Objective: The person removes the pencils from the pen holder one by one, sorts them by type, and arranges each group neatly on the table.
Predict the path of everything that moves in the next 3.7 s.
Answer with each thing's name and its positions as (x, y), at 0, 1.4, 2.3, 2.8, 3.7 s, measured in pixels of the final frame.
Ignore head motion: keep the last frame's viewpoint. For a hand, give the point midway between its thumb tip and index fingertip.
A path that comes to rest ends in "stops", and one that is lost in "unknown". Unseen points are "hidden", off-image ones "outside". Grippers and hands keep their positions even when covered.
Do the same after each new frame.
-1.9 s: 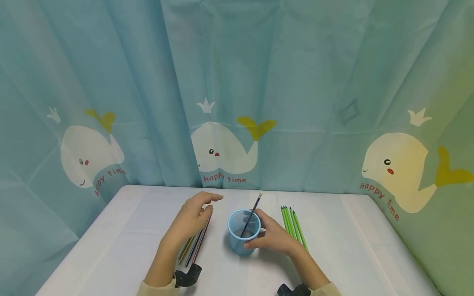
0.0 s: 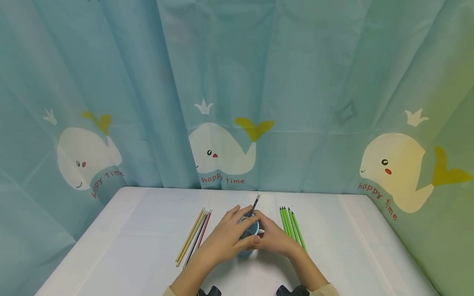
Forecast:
dark blue pencil with white eraser: (250, 215) (244, 214) (223, 201) (203, 192) (180, 220)
left hand: (260, 228) (250, 217) (224, 199) (200, 189) (184, 203)

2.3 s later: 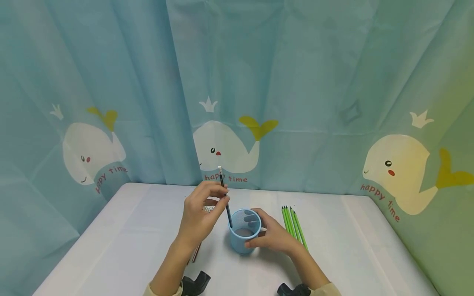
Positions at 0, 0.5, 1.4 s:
dark blue pencil with white eraser: (226, 199) (206, 190) (183, 217)
left hand: (228, 197) (204, 187) (187, 200)

